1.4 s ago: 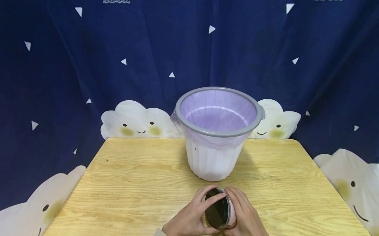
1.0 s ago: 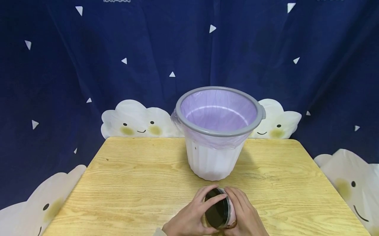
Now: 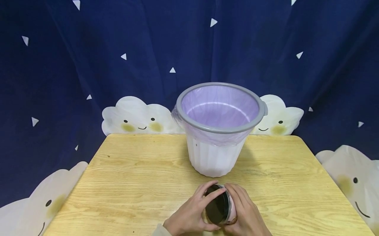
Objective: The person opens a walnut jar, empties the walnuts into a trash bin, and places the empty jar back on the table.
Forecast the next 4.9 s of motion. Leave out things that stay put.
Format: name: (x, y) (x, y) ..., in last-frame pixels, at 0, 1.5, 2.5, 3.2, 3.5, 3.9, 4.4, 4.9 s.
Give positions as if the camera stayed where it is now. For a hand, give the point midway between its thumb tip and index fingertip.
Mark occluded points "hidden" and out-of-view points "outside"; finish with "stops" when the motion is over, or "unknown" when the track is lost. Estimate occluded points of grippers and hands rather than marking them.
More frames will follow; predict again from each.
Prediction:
pink-labeled walnut jar with black lid: (221, 205) (223, 197) (220, 184) (223, 190) (223, 192) (226, 193) (224, 192) (223, 190)
left hand: (223, 208) (230, 199) (222, 183) (226, 190) stops
right hand: (224, 204) (226, 196) (224, 184) (223, 191) (225, 192) (227, 193) (226, 191) (225, 190)

